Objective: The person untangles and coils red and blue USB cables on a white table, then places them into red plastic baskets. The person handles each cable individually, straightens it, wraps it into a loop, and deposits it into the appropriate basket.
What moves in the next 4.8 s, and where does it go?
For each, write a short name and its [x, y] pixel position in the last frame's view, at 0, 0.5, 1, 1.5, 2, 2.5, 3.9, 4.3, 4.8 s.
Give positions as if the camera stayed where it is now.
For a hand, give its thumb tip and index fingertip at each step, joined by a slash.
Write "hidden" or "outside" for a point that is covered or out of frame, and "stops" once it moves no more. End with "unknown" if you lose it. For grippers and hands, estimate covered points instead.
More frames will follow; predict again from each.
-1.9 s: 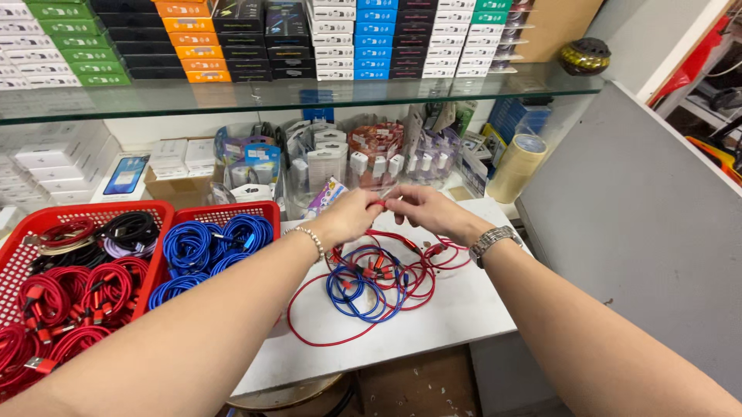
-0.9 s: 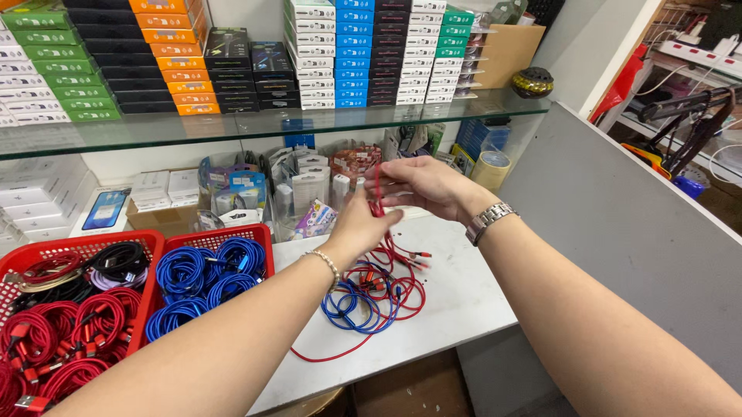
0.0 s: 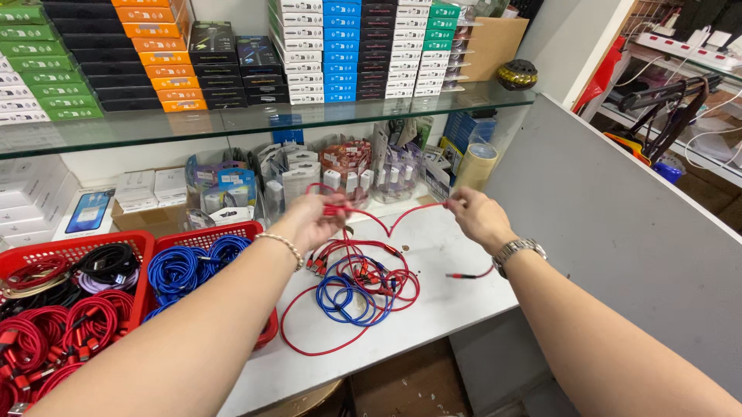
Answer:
red braided USB cable: [388, 229] [367, 211] [384, 203] [386, 205] [404, 215] [394, 189] [395, 203] [410, 171] [395, 162]
left hand: [329, 200]/[344, 200] [329, 187]/[340, 189] [347, 195]/[369, 210] [360, 181]/[374, 205] [384, 216]/[385, 217] [368, 177]/[376, 189] [387, 188]/[390, 197] [351, 182]/[366, 198] [353, 161]/[365, 167]
right hand: [450, 202]/[451, 205] [381, 223]/[362, 235] [416, 188]/[419, 195] [411, 192]/[400, 204] [425, 187]/[434, 195] [418, 224]/[412, 231] [399, 199]/[392, 206] [439, 176]/[431, 180] [427, 172]/[420, 181]

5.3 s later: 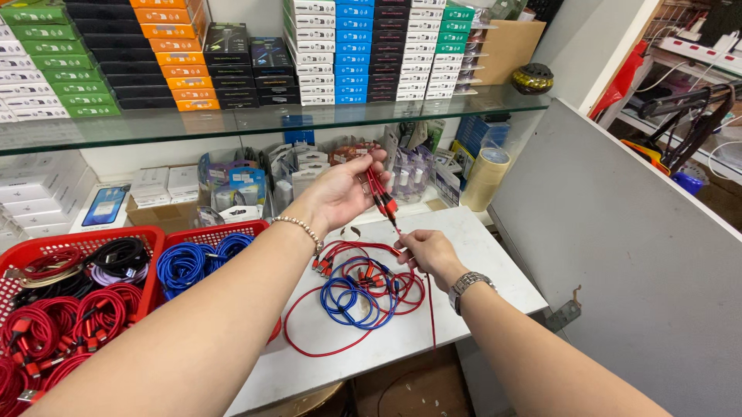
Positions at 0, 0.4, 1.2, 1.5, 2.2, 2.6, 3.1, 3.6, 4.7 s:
red braided USB cable: [386, 206] [375, 225] [395, 187] [360, 208] [408, 209] [366, 186] [395, 219] [397, 186] [407, 167]
left hand: [367, 157]/[381, 158] [373, 205]/[381, 214] [396, 146]/[414, 156] [374, 176]/[385, 186] [405, 184]/[416, 203] [371, 153]/[386, 157] [395, 197]/[395, 220] [394, 157]/[410, 163] [406, 139]/[422, 146]
right hand: [401, 240]/[395, 250] [390, 232]/[378, 243] [389, 229]/[371, 235] [391, 225]/[371, 242] [467, 185]/[459, 189] [374, 247]/[364, 261] [452, 186]/[444, 195] [397, 230]/[379, 237] [405, 218]/[386, 221]

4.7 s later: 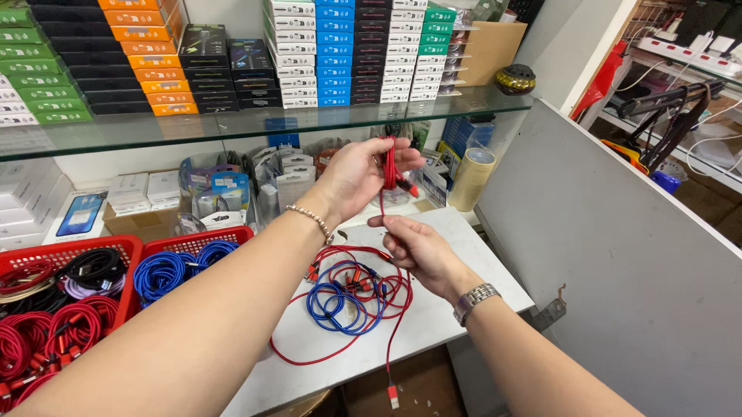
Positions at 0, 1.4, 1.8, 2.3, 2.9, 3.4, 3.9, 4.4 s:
red braided USB cable: [391, 170] [371, 221] [372, 230] [382, 231] [387, 228] [373, 224] [351, 219] [257, 235]
left hand: [388, 143]/[405, 149] [377, 205]/[378, 217] [377, 200]/[383, 218] [383, 224]/[384, 224] [383, 219]/[389, 217] [374, 209]/[371, 218] [344, 220]/[340, 218] [241, 238]/[242, 237]
right hand: [390, 222]/[371, 225] [389, 236]/[383, 244] [395, 219]/[386, 227] [402, 228]/[406, 222] [390, 222]/[396, 214] [408, 209]/[390, 210] [363, 217]/[360, 220] [274, 230]/[272, 235]

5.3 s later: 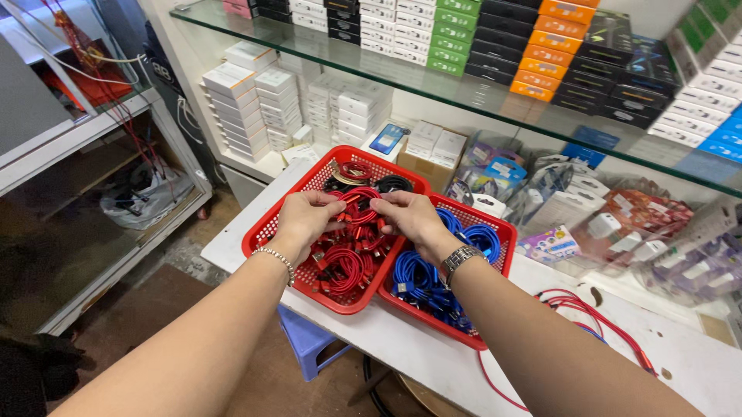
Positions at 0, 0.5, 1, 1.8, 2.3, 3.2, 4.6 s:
red braided USB cable: [358, 206] [337, 209] [339, 209] [338, 221] stops
red braided USB cable: [586, 319] [586, 319] [586, 319] [586, 319] [586, 319] [576, 370] [740, 364]
left hand: [343, 203]/[343, 204] [320, 210]/[313, 205] [326, 205]/[317, 193] [514, 254]/[509, 250] [602, 318]/[598, 312] [584, 358]/[575, 350] [612, 307]/[598, 327]
right hand: [374, 204]/[375, 203] [351, 203]/[355, 196] [355, 209]/[359, 194] [521, 256]/[515, 252] [614, 336]/[613, 326] [592, 395]/[605, 389] outside

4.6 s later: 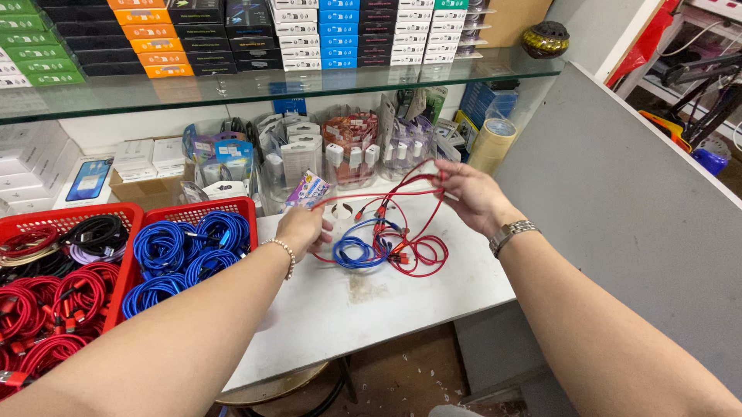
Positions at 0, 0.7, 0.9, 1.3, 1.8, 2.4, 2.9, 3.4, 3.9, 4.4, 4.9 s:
red braided USB cable: [400, 192] [385, 168] [391, 168] [424, 180] [385, 171] [339, 256] [355, 203] [362, 223] [392, 228] [358, 179] [373, 157]
left hand: [325, 208]/[329, 228] [294, 197]/[283, 199] [284, 209]/[276, 224] [352, 187]/[349, 194] [294, 171]/[299, 181] [359, 192]/[356, 205] [332, 181]/[340, 191] [357, 187]/[363, 196] [340, 182]/[341, 197] [346, 167]/[348, 178] [319, 165]/[329, 179]
right hand: [443, 188]/[433, 170] [483, 146]/[474, 163] [510, 135]/[495, 146] [439, 143]/[430, 137] [498, 153]/[503, 149] [356, 212]/[352, 232] [429, 203]/[424, 221] [411, 226]/[400, 203] [484, 192]/[473, 203] [378, 187]/[354, 201] [443, 144]/[431, 161]

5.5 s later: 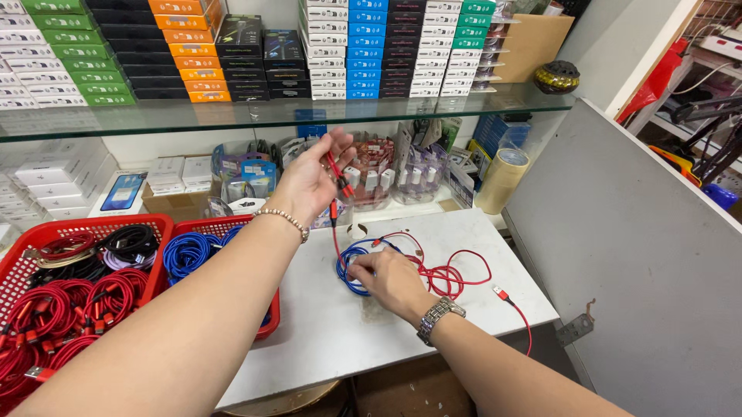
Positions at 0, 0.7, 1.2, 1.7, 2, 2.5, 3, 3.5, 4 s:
red braided USB cable: [335, 206] [385, 206] [374, 182] [350, 194] [380, 212] [397, 169] [375, 229] [404, 178] [382, 231]
left hand: [328, 136]/[341, 132] [378, 201]/[382, 222] [334, 151]/[341, 158] [354, 157]/[376, 163] [387, 189]/[401, 215] [389, 136]/[412, 144] [391, 213]/[395, 240] [396, 141]/[413, 150] [400, 206]/[399, 240]
right hand: [352, 268]/[357, 271] [419, 196]/[423, 199] [434, 209]/[423, 216] [367, 249]/[350, 265] [428, 171]/[417, 185] [407, 218]/[392, 224] [437, 203]/[427, 216] [413, 225]/[397, 226] [432, 205]/[420, 217]

